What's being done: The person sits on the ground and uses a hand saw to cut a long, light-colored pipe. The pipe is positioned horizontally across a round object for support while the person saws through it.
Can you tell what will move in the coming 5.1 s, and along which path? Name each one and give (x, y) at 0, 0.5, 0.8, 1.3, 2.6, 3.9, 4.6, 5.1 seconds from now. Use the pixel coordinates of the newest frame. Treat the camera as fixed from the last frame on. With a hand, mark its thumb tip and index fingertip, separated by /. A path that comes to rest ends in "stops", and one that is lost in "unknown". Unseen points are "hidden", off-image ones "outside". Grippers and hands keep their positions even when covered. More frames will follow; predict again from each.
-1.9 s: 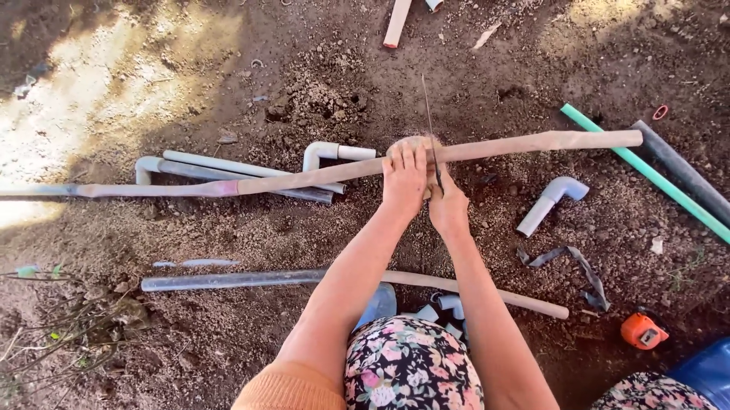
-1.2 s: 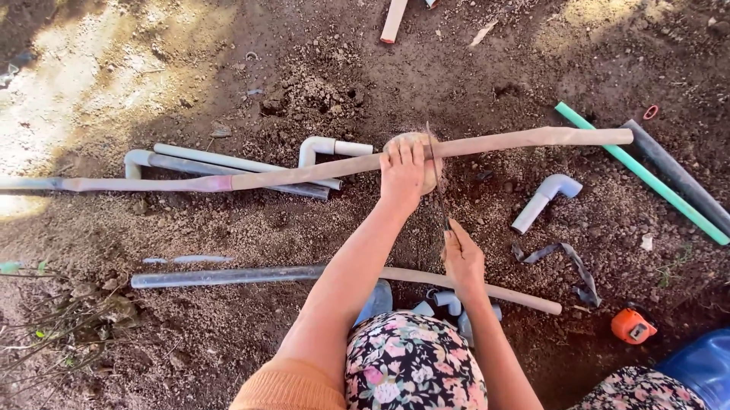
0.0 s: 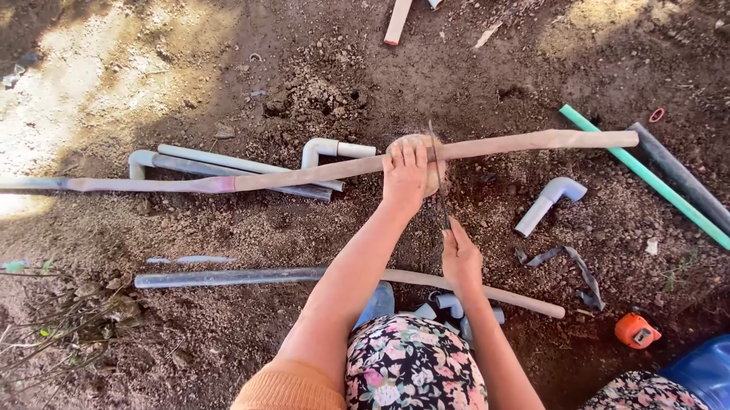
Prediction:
thin hand saw: (439, 181) (435, 142) (441, 191) (441, 187) (441, 186) (435, 149) (435, 143) (440, 197)
right hand: (448, 233)/(450, 219) (440, 184)/(442, 168) (449, 243)/(453, 229) (449, 240)/(453, 226) (443, 237)/(450, 223) (441, 192)/(445, 177) (437, 186)/(441, 169) (450, 249)/(452, 234)

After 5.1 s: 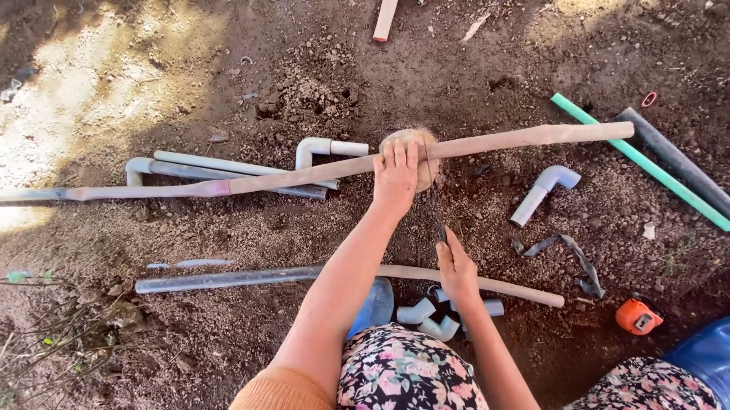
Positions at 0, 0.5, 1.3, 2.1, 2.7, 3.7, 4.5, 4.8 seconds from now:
thin hand saw: (433, 191) (425, 144) (434, 195) (428, 159) (426, 137) (427, 150) (434, 191) (423, 130)
right hand: (445, 243)/(447, 228) (437, 194)/(439, 179) (446, 250)/(449, 230) (436, 212)/(440, 195) (435, 185)/(434, 168) (439, 199)/(440, 184) (445, 246)/(449, 228) (433, 177)/(433, 157)

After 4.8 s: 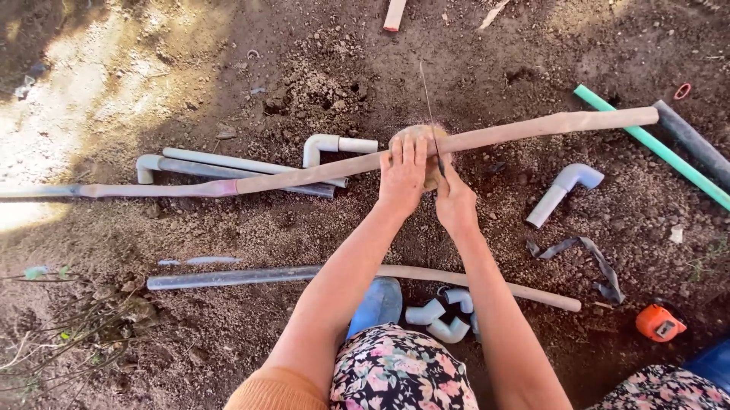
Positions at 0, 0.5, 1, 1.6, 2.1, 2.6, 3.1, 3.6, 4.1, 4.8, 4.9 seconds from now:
thin hand saw: (433, 128) (444, 194) (432, 125) (442, 193) (433, 129) (442, 192) (433, 129) (442, 194) (434, 130) (437, 154) (433, 132)
left hand: (417, 172)/(420, 138) (414, 180)/(421, 141) (418, 183)/(421, 139) (418, 191)/(419, 141) (416, 186)/(420, 140) (419, 192)/(420, 142) stops
right hand: (443, 178)/(444, 156) (454, 250)/(459, 231) (441, 180)/(444, 157) (453, 250)/(458, 231) (439, 185)/(443, 162) (450, 248)/(457, 231) (440, 185)/(443, 160) (447, 252)/(453, 233) (441, 188)/(445, 163) (445, 209)/(447, 189) (441, 186)/(445, 161)

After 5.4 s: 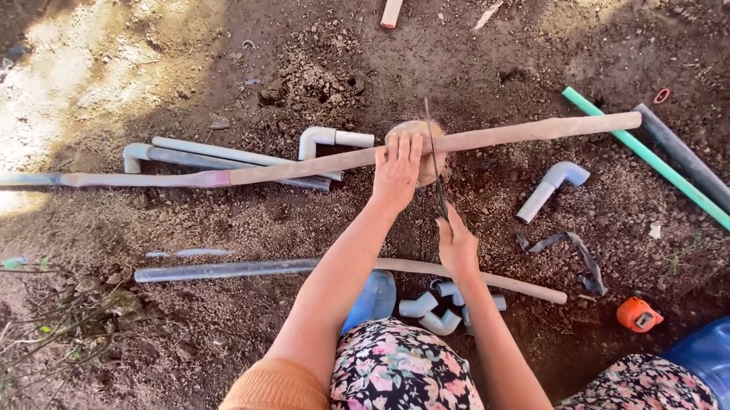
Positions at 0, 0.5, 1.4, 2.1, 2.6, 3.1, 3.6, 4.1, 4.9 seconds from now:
thin hand saw: (436, 163) (431, 131) (434, 155) (438, 188) (430, 128) (438, 186) (432, 137) (437, 178) (434, 150)
right hand: (445, 219)/(446, 203) (440, 182)/(442, 167) (442, 210)/(444, 192) (445, 244)/(450, 226) (437, 183)/(441, 167) (446, 240)/(451, 222) (437, 189)/(441, 174) (444, 235)/(448, 219) (437, 205)/(442, 192)

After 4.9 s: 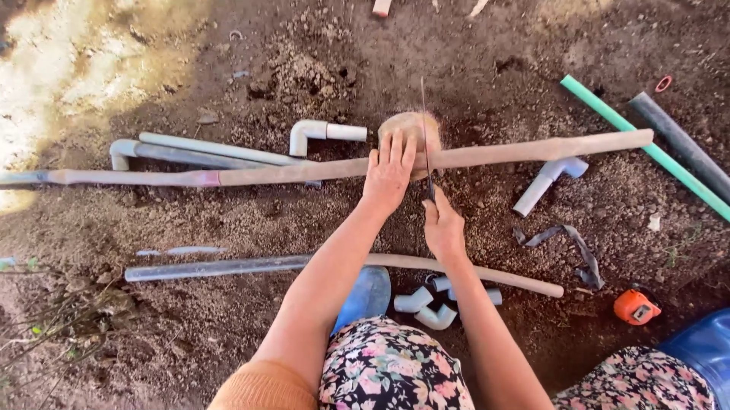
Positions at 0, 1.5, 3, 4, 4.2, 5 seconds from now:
thin hand saw: (427, 145) (418, 114) (428, 161) (421, 131) (421, 127) (418, 119)
left hand: (404, 176)/(412, 137) (413, 155)/(409, 132) stops
right hand: (429, 201)/(435, 187) (425, 168)/(431, 151) (435, 216)/(440, 201) (430, 184)/(434, 169) (428, 182)/(434, 169) (426, 175)/(431, 160)

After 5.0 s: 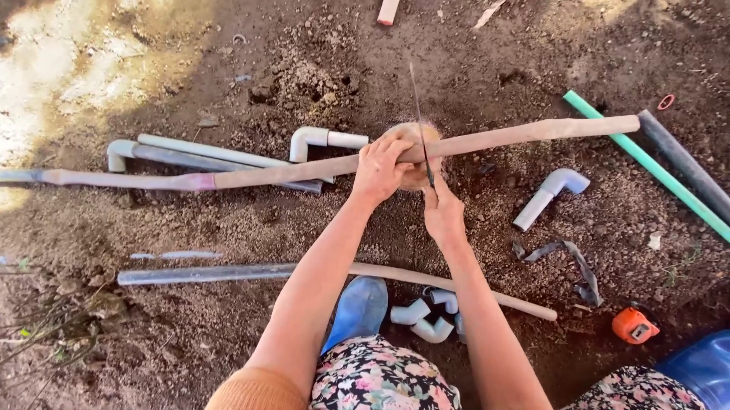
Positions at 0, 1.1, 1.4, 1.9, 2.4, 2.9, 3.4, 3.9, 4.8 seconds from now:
thin hand saw: (422, 130) (424, 139) (426, 142) (430, 181) (427, 169) (425, 138) (430, 184) (424, 143) (423, 151)
right hand: (429, 187)/(435, 171) (432, 193)/(432, 184) (439, 202)/(435, 191) (442, 236)/(443, 227) (438, 227)/(441, 215) (434, 193)/(433, 181) (441, 244)/(446, 232) (432, 196)/(435, 185) (432, 208)/(433, 197)

